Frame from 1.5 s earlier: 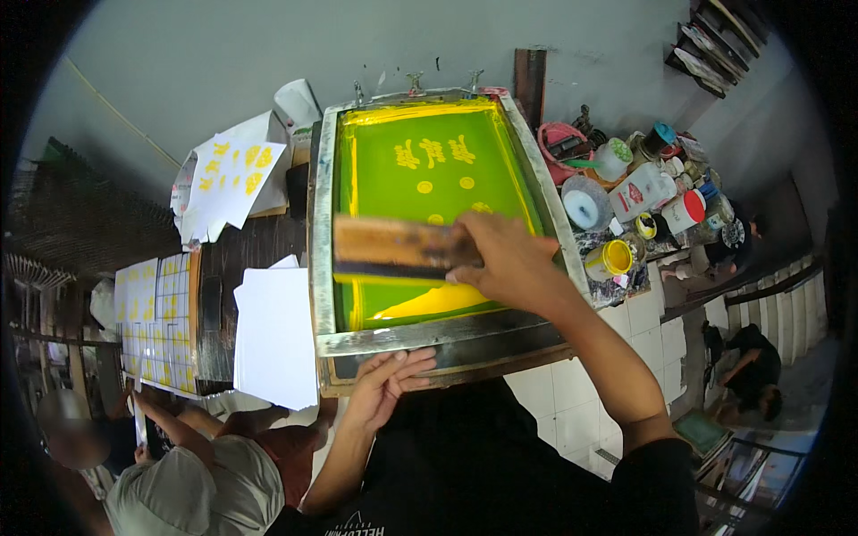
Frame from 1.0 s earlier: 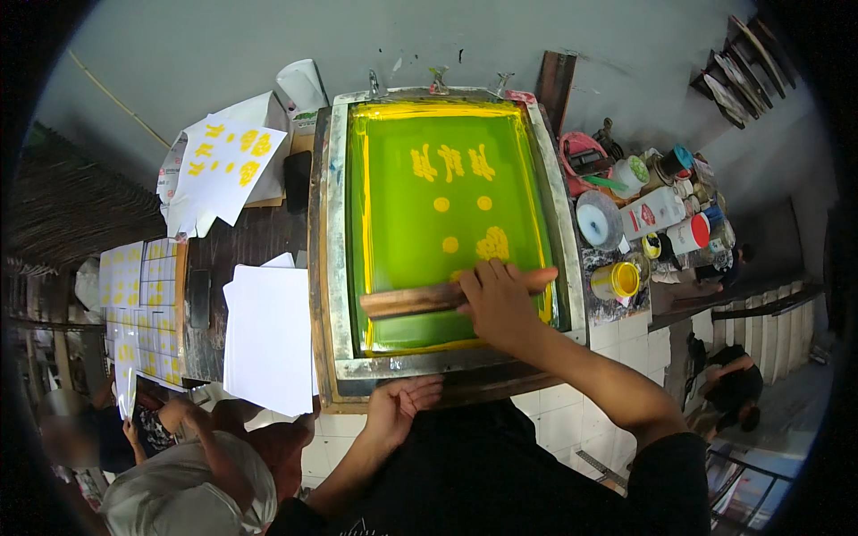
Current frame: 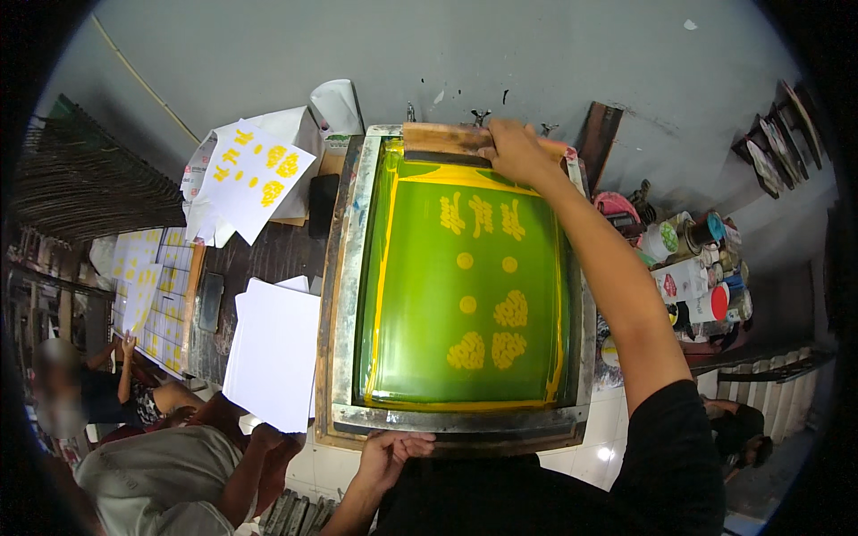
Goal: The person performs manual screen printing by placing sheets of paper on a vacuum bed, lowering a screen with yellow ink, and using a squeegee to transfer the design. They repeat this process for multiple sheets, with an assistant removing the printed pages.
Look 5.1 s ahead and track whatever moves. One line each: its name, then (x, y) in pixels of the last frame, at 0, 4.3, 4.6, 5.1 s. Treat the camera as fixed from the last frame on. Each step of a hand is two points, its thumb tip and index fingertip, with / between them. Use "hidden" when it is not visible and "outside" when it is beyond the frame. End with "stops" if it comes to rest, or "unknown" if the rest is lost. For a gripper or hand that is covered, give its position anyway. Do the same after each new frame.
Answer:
wooden squeegee: (483, 145) hidden (561, 73) (461, 375)
green mesh printing screen with metal frame: (464, 279) hidden (543, 217) (468, 290)
white paper sheet: (273, 352) (466, 282) (507, 346) hidden
left hand: (400, 434)/(420, 434) (543, 223)/(521, 180) (447, 300)/(470, 249) (413, 422)/(427, 417)

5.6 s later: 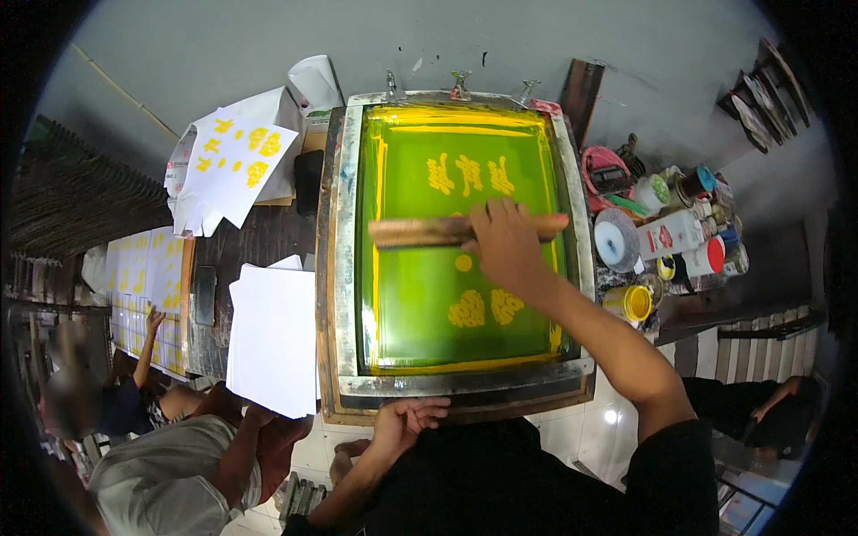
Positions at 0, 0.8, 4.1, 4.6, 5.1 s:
wooden squeegee: (466, 230) (460, 105) hidden hidden hidden
green mesh printing screen with metal frame: (460, 241) (460, 243) hidden hidden (540, 46)
white paper sheet: (272, 339) (272, 339) (361, 349) (454, 250) (464, 245)
left hand: (414, 400)/(436, 401) (417, 403)/(434, 398) (402, 324)/(379, 285) (517, 216)/(500, 174) (539, 168)/(512, 127)
right hand: (469, 245)/(476, 221) (459, 110)/(467, 92) unknown

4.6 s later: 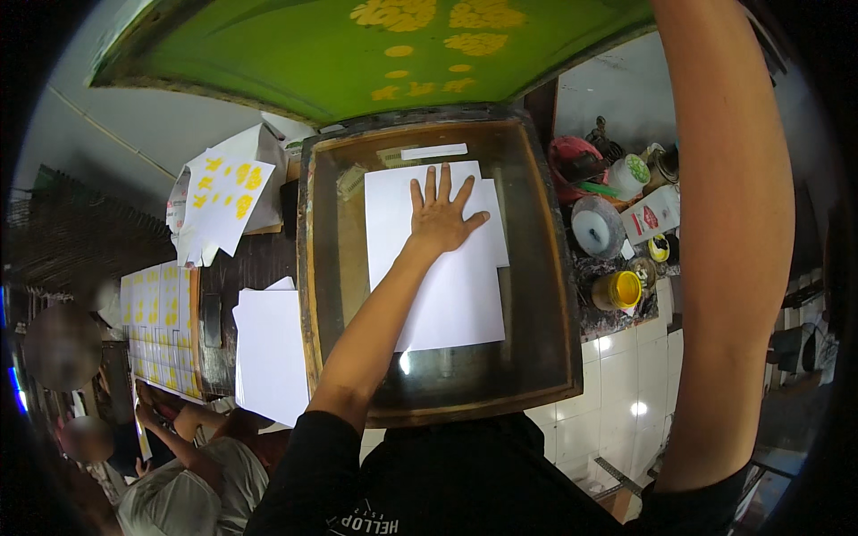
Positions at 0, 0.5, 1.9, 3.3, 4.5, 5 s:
wooden squeegee: hidden hidden (426, 172) (448, 337) hidden hidden
green mesh printing screen with metal frame: hidden (397, 58) (434, 248) (433, 250) hidden hidden
white paper sheet: (433, 257) (434, 251) hidden hidden (267, 350) (230, 377)
white paper sheet: (272, 354) (272, 354) (272, 354) (272, 354) hidden (293, 340)
left hand: (487, 216)/(467, 178) (488, 166)/(462, 130) (406, 410)/(426, 412) (400, 397)/(420, 391) (226, 382)/(222, 378) (311, 421)/(315, 395)

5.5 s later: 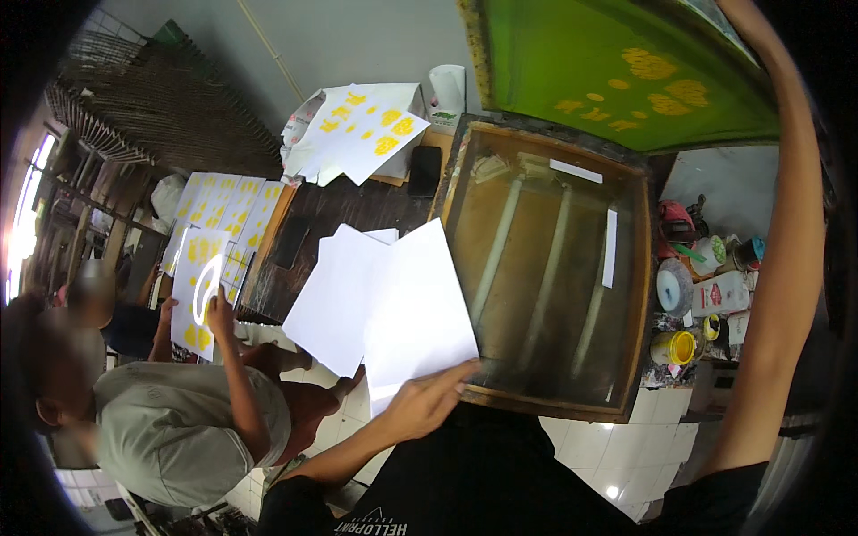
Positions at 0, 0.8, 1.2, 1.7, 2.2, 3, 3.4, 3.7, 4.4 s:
wooden squeegee: hidden hidden hidden (578, 278) (537, 328) (567, 154) (569, 147) (566, 213) (683, 74)
green mesh printing screen with metal frame: hidden (618, 60) (642, 63) (574, 237) (553, 246) (545, 254) (546, 251) (553, 250) (645, 167)
white paper sheet: (417, 315) (546, 259) (555, 250) hidden hidden hidden hidden hidden (575, 252)
left hand: (457, 382)/(466, 352) (597, 238)/(591, 203) (615, 211)/(601, 175) (497, 365)/(504, 366) (481, 372)/(494, 372) (478, 395)/(492, 395) (481, 384)/(495, 381) (482, 380)/(498, 378) (516, 261)/(492, 220)

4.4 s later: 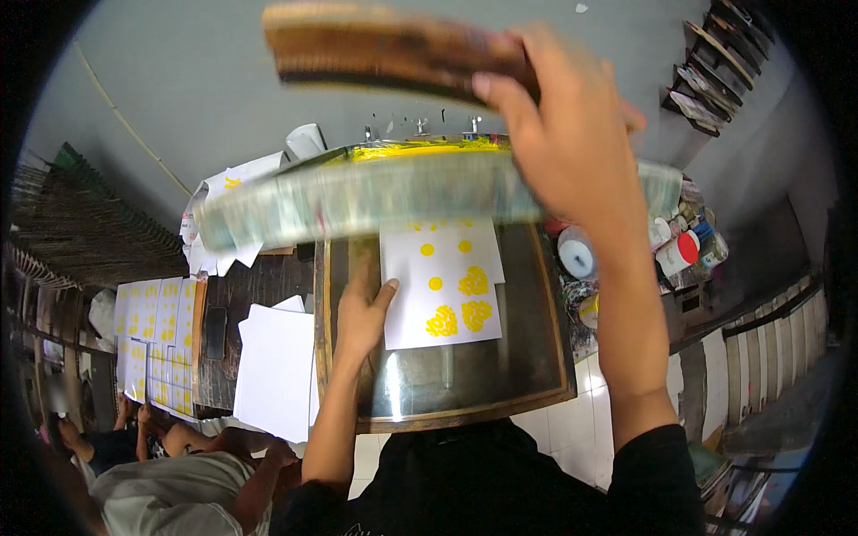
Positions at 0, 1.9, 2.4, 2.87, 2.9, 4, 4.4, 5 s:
wooden squeegee: (449, 64) hidden hidden hidden hidden hidden (452, 202) (448, 339)
green mesh printing screen with metal frame: (436, 177) hidden hidden (430, 89) (430, 88) (429, 81) (443, 266) (439, 267)
white paper sheet: (441, 268) (142, 406) hidden hidden hidden hidden hidden hidden
white paper sheet: (275, 370) (282, 370) (275, 373) (351, 353) (354, 352) (434, 273) hidden hidden
left hand: (397, 294)/(366, 264) (301, 431)/(306, 428) (307, 422)/(310, 417) (425, 411)/(427, 398) (425, 406)/(427, 393) (491, 216)/(467, 184) (394, 356)/(413, 346) (409, 401)/(428, 396)

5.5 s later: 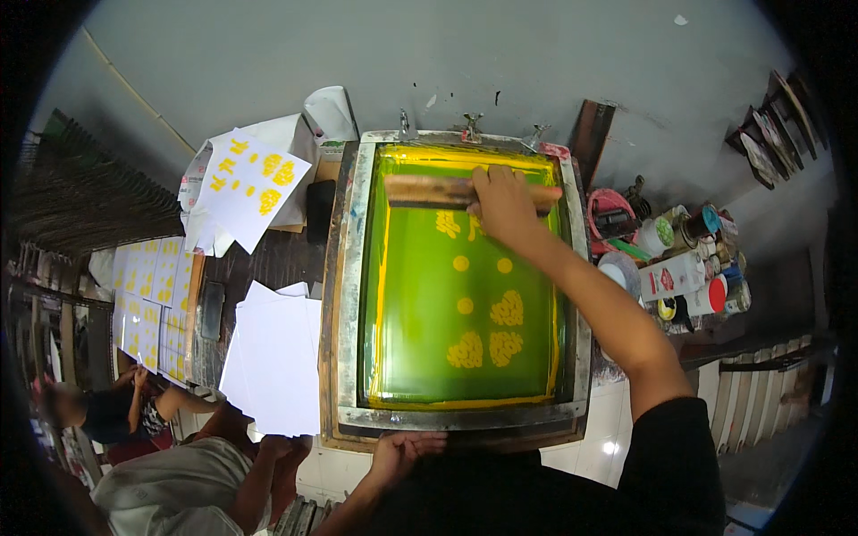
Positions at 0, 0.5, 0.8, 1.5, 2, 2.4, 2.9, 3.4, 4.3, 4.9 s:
wooden squeegee: (472, 194) (474, 148) (474, 164) (481, 395) (632, 44) hidden hidden hidden hidden hidden
green mesh printing screen with metal frame: (464, 279) (462, 276) (463, 277) (472, 285) (541, 199) (522, 95) (508, 90) (512, 86) (522, 82) (533, 68)
white paper sheet: hidden hidden hidden hidden (460, 283) (457, 283) (295, 338) (246, 368) hidden hidden
white paper sheet: (272, 359) (272, 359) (272, 359) (272, 359) (272, 359) (272, 359) (288, 355) (303, 350) (415, 303) (456, 276)
left hand: (413, 437)/(435, 433) (415, 433)/(434, 433) (415, 430)/(435, 430) (408, 426)/(432, 421) (402, 325)/(350, 276) (390, 346)/(320, 300) (226, 380)/(226, 375) (327, 427)/(325, 402) (479, 283)/(463, 235) (529, 244)/(510, 200)
right hand: (472, 209)/(478, 183) (472, 156)/(476, 139) (479, 174)/(481, 154) (489, 401)/(494, 387) (701, 84)/(696, 41) outside unknown

